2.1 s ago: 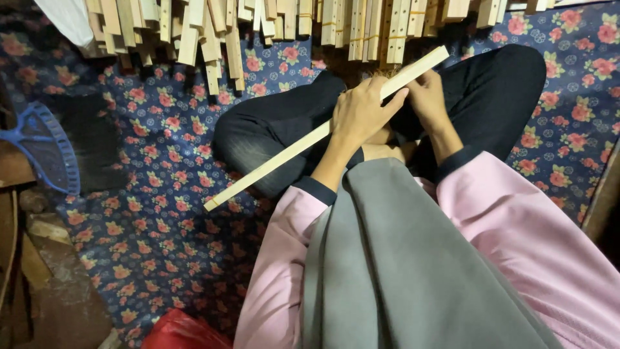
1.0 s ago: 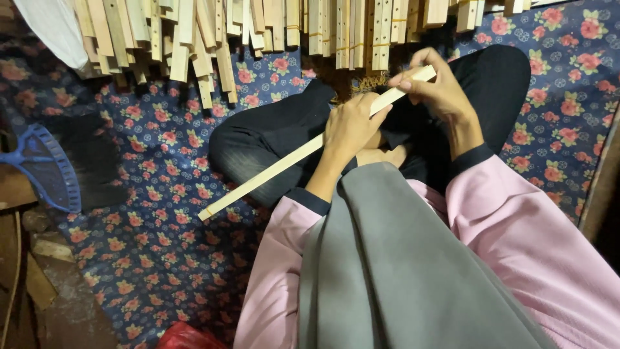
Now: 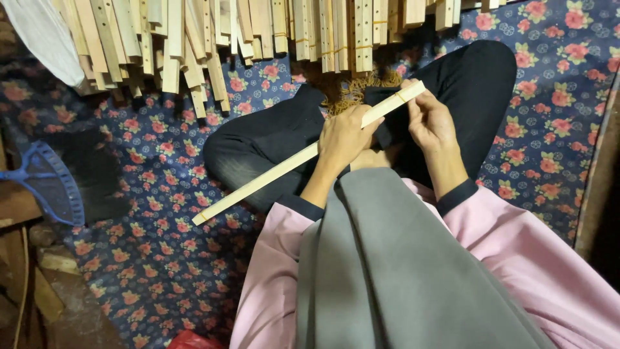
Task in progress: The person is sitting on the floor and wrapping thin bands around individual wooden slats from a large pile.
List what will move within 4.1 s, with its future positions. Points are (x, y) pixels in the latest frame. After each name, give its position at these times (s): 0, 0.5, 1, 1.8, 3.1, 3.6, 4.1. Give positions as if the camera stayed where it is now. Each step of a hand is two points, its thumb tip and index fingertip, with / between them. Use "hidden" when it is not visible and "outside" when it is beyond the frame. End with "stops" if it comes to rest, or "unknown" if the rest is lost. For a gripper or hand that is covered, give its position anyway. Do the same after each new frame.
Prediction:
bundle of pale wooden slats: (309, 153) (307, 160) (305, 164) (303, 15) outside hidden hidden
pair of pale wooden slats: hidden (369, 68) (351, 96) (319, 111) (305, 46) outside hidden
yellow rubber band: (402, 97) (407, 114) (410, 117) hidden hidden hidden hidden
left hand: (381, 121)/(370, 114) (385, 134)/(376, 125) (384, 138)/(376, 130) (368, 115)/(367, 65) (319, 43)/(306, 28) (211, 47)/(200, 48) (226, 42)/(211, 50)
right hand: (418, 97)/(416, 80) (408, 110)/(405, 96) (410, 131)/(404, 114) (376, 126)/(376, 98) (302, 49)/(295, 29) (199, 24)/(223, 5) (228, 41)/(241, 32)

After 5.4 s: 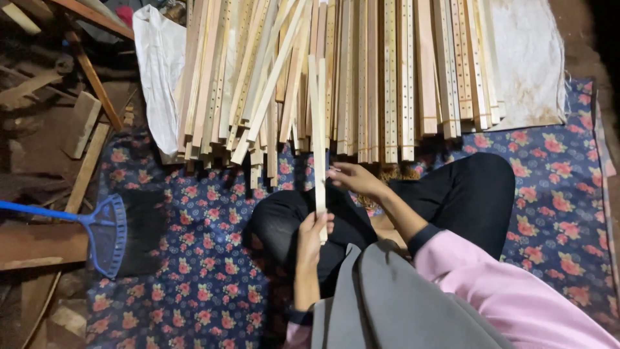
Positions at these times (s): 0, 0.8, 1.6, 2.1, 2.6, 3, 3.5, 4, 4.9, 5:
pair of pale wooden slats: (319, 145) (367, 208) (345, 223) (337, 227) (341, 222) (342, 221) (345, 221) (347, 220) (336, 233) (333, 234)
left hand: (325, 215)/(325, 211) (276, 263)/(263, 251) (402, 212)/(382, 181) (406, 220)/(380, 189) (381, 204)/(381, 186) (384, 206)/(382, 191) (380, 206)/(380, 192) (403, 187)/(393, 194) (396, 205)/(390, 209) (396, 205)/(391, 210)
right hand: (329, 171)/(334, 166) (401, 183)/(409, 176) (415, 187)/(417, 179) (415, 191)/(415, 187) (410, 185)/(425, 177) (413, 183)/(424, 170) (417, 184)/(422, 171) (418, 186)/(424, 174) (392, 207)/(396, 200) (397, 206)/(397, 199)

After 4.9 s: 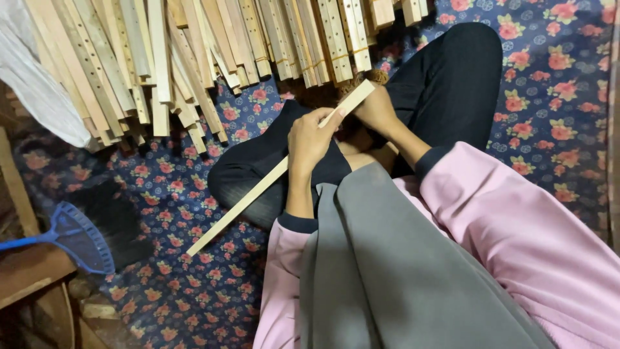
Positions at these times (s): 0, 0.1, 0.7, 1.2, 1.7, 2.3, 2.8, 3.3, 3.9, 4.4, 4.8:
pair of pale wooden slats: (281, 169) (277, 171) (279, 170) (280, 170) (283, 170) (280, 161) (287, 177) (288, 184) (285, 188) (268, 188) (232, 85)
yellow rubber band: hidden hidden (380, 88) (380, 79) (354, 109) (348, 99) (363, 121) (375, 133) (375, 139) (327, 166) (278, 193)
left hand: (341, 114)/(337, 117) (342, 114)/(339, 118) (343, 115)/(340, 119) (341, 116)/(338, 122) (345, 117)/(342, 122) (324, 106)/(323, 109) (349, 135)/(344, 133) (359, 143)/(353, 145) (361, 146)/(356, 147) (368, 153)/(350, 142) (265, 92)/(245, 86)
right hand: (347, 102)/(350, 91) (351, 101)/(350, 91) (388, 87)/(377, 78) (388, 86)/(385, 66) (358, 110)/(361, 84) (407, 125)/(384, 103) (377, 115)/(377, 84) (384, 143)/(367, 127) (378, 154)/(366, 136) (364, 163)/(366, 151) (314, 151)/(313, 127)

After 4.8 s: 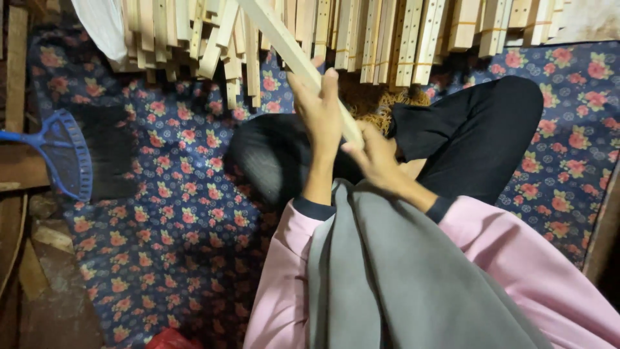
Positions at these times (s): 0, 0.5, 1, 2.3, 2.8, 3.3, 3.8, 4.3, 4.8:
pair of pale wooden slats: (295, 58) (352, 93) (348, 134) (314, 152) (311, 158) (313, 160) (307, 165) (307, 167) (303, 170)
yellow rubber band: (306, 177) (238, 192) (238, 206) (230, 213) (225, 221) (233, 231) (225, 235) (221, 233) (213, 233)
yellow rubber band: hidden hidden hidden hidden (384, 119) (378, 128) (397, 126) (403, 110) (389, 117)
left hand: (330, 75)/(311, 63) (317, 131)/(317, 107) (316, 162)/(319, 146) (373, 112)/(365, 119) (383, 135)/(367, 123) (376, 121)/(369, 115) (372, 126)/(365, 119) (384, 132)/(369, 124) (381, 120)/(371, 134)
right hand: (346, 148)/(351, 125) (505, 64)/(493, 34) (455, 75)/(467, 52) (381, 98)/(389, 96) (386, 120)/(391, 111) (383, 133)/(385, 111) (404, 128)/(398, 126) (407, 118)/(417, 106) (395, 128)/(395, 116)

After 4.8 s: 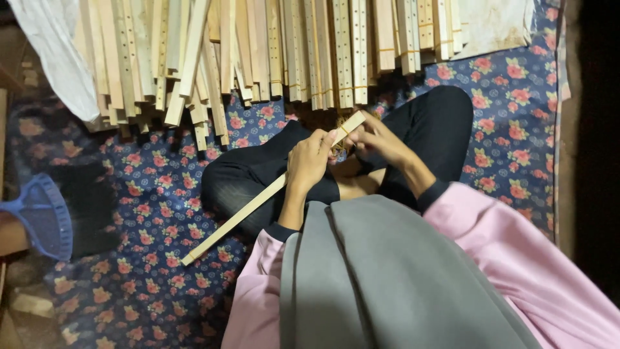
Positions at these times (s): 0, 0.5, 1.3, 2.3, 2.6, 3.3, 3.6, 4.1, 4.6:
pair of pale wooden slats: (274, 188) (278, 190) (275, 200) (320, 149) (376, 32) outside outside outside outside
yellow rubber band: (191, 257) (197, 256) (182, 251) (228, 222) hidden hidden hidden hidden hidden
yellow rubber band: (345, 132) (354, 141) (360, 150) (422, 68) outside hidden hidden hidden hidden
left hand: (335, 133)/(331, 148) (334, 137)/(331, 151) (346, 156)/(337, 164) (299, 180)/(287, 180) (324, 138)/(317, 142) (363, 48)/(341, 20) (355, 51)/(337, 6) (239, 82)/(212, 71) (194, 101)/(188, 106)
right hand: (351, 140)/(350, 130) (387, 150)/(380, 124) (370, 154)/(359, 142) (437, 49)/(437, 41) (367, 50)/(367, 45) outside outside (255, 37)/(253, 33) (194, 75)/(195, 68)

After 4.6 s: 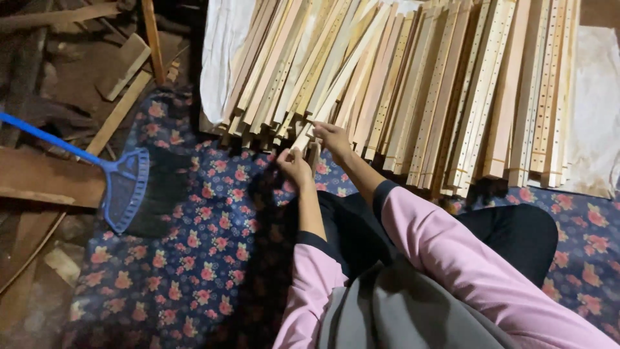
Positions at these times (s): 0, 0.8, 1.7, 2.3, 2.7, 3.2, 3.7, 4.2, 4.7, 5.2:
cream wooden slat: (341, 80) (391, 107) (385, 107) (384, 108) (385, 105) (385, 106) (389, 106) (390, 111) (393, 108) (393, 102)
pale wooden slat: hidden (386, 103) (383, 106) (372, 71) (370, 73) (372, 70) (372, 63) (335, 57) (352, 64) hidden
yellowish wooden slat: hidden (329, 52) (329, 52) (329, 52) (329, 52) (329, 52) (329, 52) (329, 52) (334, 45) (370, 42)
left hand: (296, 147)/(287, 149) (373, 189)/(371, 176) (370, 184)/(371, 175) (376, 187)/(373, 176) (374, 182)/(375, 176) (382, 186)/(380, 180) (385, 188)/(387, 173) (376, 189)/(378, 171) (384, 188)/(384, 169) (384, 194)/(384, 177)
right hand: (313, 129)/(314, 123) (387, 178)/(390, 168) (382, 178)/(384, 170) (360, 136)/(366, 130) (358, 135)/(362, 125) (348, 140)/(357, 130) (350, 125)/(358, 117) (325, 114)/(333, 111) (312, 102)/(322, 101) (340, 144)/(343, 136)

